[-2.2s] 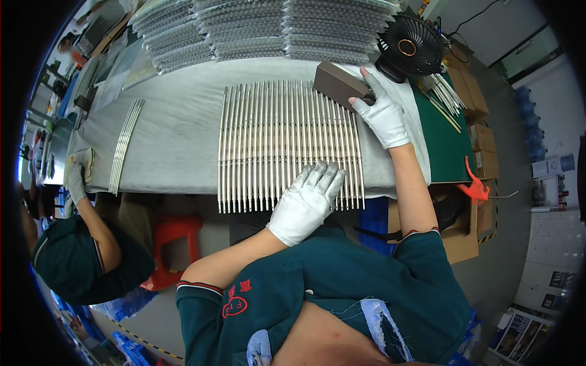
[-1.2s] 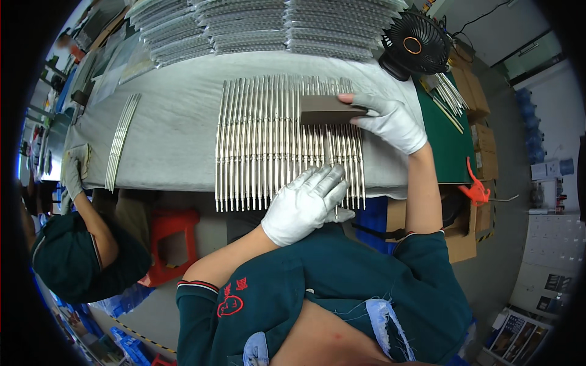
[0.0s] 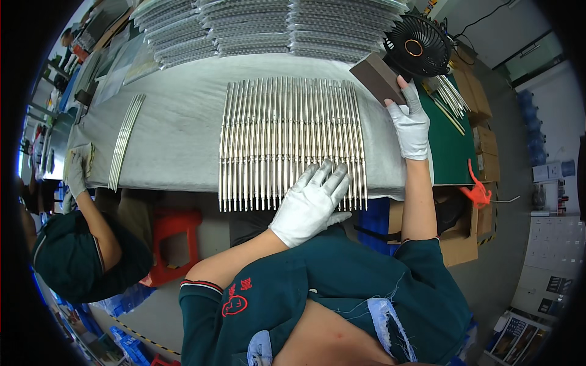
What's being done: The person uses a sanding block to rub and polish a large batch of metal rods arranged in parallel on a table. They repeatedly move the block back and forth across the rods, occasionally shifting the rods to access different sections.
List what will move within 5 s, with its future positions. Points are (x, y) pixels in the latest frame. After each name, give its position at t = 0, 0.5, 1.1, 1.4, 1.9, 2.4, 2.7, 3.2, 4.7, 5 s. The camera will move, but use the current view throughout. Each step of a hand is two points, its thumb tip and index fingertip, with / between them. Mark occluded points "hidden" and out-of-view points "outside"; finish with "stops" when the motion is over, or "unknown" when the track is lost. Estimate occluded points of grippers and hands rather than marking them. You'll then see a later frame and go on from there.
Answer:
brown sanding block: (378, 80) (371, 84) (359, 111) (351, 110) (292, 65) (306, 59) (311, 62) (288, 63) (243, 110) (309, 104)
left hand: (345, 212)/(347, 174) (347, 218)/(353, 180) (350, 219)/(351, 177) (349, 217)/(350, 179) (351, 222)/(357, 176) (362, 220)/(376, 184) (369, 221)/(383, 185) (336, 220)/(346, 175) (244, 158)/(222, 130) (244, 157)/(222, 129)
right hand: (385, 102)/(398, 76) (381, 106)/(391, 79) (375, 123)/(365, 97) (373, 121)/(363, 93) (308, 67)/(304, 46) (324, 62)/(319, 44) (327, 63)/(321, 47) (303, 65)/(299, 45) (279, 119)/(252, 99) (332, 111)/(314, 80)

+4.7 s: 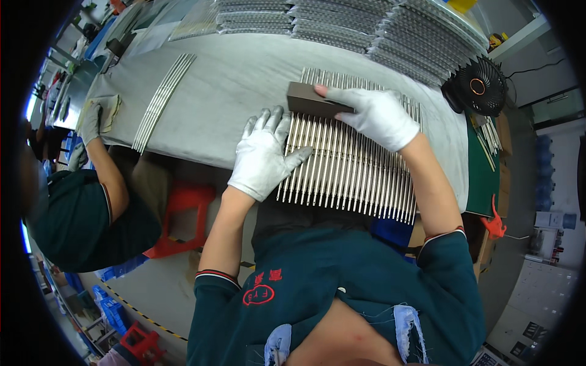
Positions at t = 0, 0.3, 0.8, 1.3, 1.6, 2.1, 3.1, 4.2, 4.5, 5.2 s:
brown sanding block: (317, 101) (382, 113) (448, 70) (460, 73) (453, 71) (441, 71) stops
left hand: (304, 149)/(283, 114) (305, 149)/(284, 114) (295, 148)/(279, 116) (175, 121)/(205, 100) (174, 122)/(207, 99) (176, 120)/(208, 101) (266, 103)/(262, 81) (360, 116)/(357, 77) (322, 103)/(322, 64) (362, 117)/(367, 79)
right hand: (351, 119)/(331, 92) (400, 125)/(393, 91) (439, 90)/(470, 78) (448, 91)/(483, 85) (440, 90)/(473, 81) (430, 91)/(463, 77) (431, 92)/(461, 77) (429, 92)/(457, 77) (426, 91)/(456, 75) (431, 92)/(460, 77)

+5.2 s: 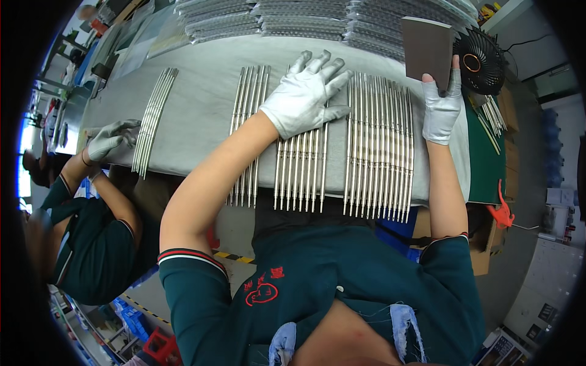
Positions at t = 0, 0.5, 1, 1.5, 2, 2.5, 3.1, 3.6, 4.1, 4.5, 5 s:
brown sanding block: (428, 51) (421, 52) (426, 50) (437, 51) (437, 51) (450, 50) (456, 52) (424, 50) (434, 50) (431, 50) (411, 54)
batch of metal rods: (330, 144) (337, 143) (342, 144) (329, 144) (313, 138) (304, 136) (306, 137) stops
left hand: (347, 110)/(349, 68) (382, 116)/(382, 75) (396, 121)/(400, 81) (390, 115)/(388, 76) (400, 141)/(404, 105) (368, 216)/(367, 160) (393, 227)/(402, 170) (389, 226)/(396, 169) (354, 221)/(348, 157) (383, 224)/(386, 164) (360, 221)/(356, 160)
right hand: (421, 74)/(454, 55) (417, 74)/(448, 53) (418, 75)/(460, 56) (424, 76)/(471, 60) (425, 75)/(469, 58) (443, 71)/(468, 58) (452, 72)/(467, 61) (421, 74)/(449, 54) (433, 71)/(450, 56) (427, 71)/(450, 55) (409, 78)/(438, 54)

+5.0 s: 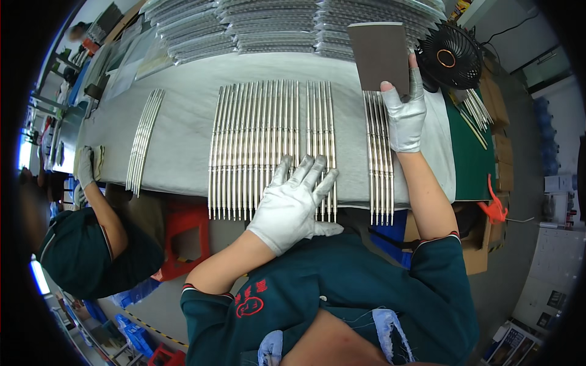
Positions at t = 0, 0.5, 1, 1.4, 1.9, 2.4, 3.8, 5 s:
brown sanding block: (380, 58) (379, 58) (379, 57) (383, 57) (389, 56) (398, 54) (392, 56) (393, 55)
batch of metal rods: (288, 148) (290, 149) (308, 147) (295, 148) (316, 149) (295, 149) (318, 149) (316, 148)
left hand: (340, 230)/(333, 169) (309, 219)/(291, 158) (350, 227)/(344, 164) (316, 226)/(305, 164) (296, 218)/(275, 156) (327, 227)/(314, 165) (258, 197)/(236, 148) (287, 226)/(269, 164)
right hand: (379, 82)/(407, 54) (378, 84)/(406, 54) (378, 82)/(407, 54) (382, 82)/(411, 55) (386, 83)/(419, 56) (394, 80)/(428, 55) (389, 81)/(423, 55) (390, 82)/(422, 55)

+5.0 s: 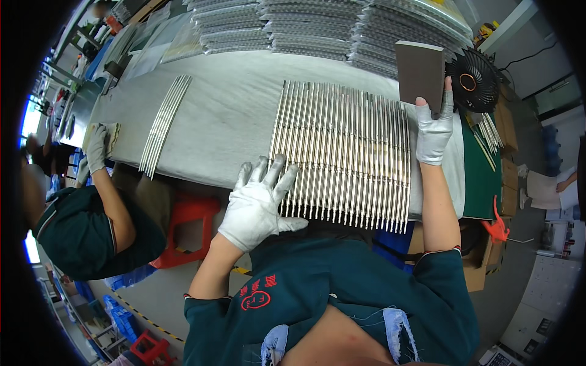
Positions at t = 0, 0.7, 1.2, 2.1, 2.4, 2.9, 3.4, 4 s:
brown sanding block: (420, 74) (400, 77) (371, 91) (333, 132) (328, 129) (353, 129) (339, 130) (404, 91)
left hand: (302, 225)/(293, 163) (317, 225)/(312, 170) (318, 214)/(330, 178) (334, 229)/(335, 193) (334, 230)/(336, 194) (335, 230)/(336, 191) (333, 229)/(334, 191) (328, 233)/(329, 184)
right hand: (415, 98)/(446, 77) (401, 102)/(429, 73) (379, 113)/(392, 80) (365, 144)/(343, 112) (357, 142)/(338, 110) (372, 141)/(353, 110) (366, 145)/(351, 111) (409, 111)/(428, 86)

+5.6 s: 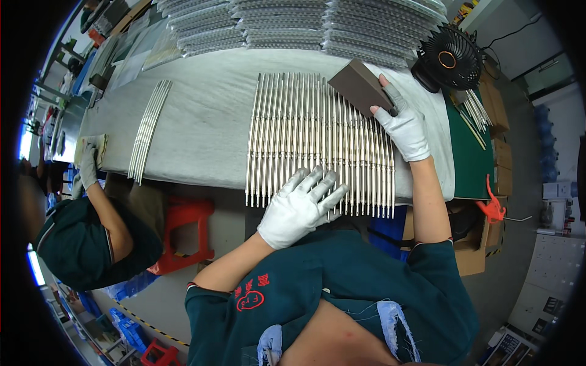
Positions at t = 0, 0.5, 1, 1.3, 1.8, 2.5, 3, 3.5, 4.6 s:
brown sanding block: (362, 89) (342, 129) (377, 114) (391, 87) (380, 93) (349, 123) (405, 81) (386, 94) (350, 125)
left hand: (334, 212)/(343, 182) (340, 226)/(341, 196) (340, 225)/(342, 192) (338, 223)/(340, 183) (330, 216)/(336, 185) (336, 221)/(336, 191) (336, 221)/(340, 179) (346, 219)/(354, 187) (352, 226)/(355, 196)
right hand: (372, 109)/(379, 76) (367, 141)/(351, 109) (398, 132)/(396, 95) (398, 107)/(414, 79) (390, 116)/(397, 84) (374, 135)/(359, 103) (409, 100)/(428, 74) (394, 110)/(411, 78) (370, 139)/(356, 111)

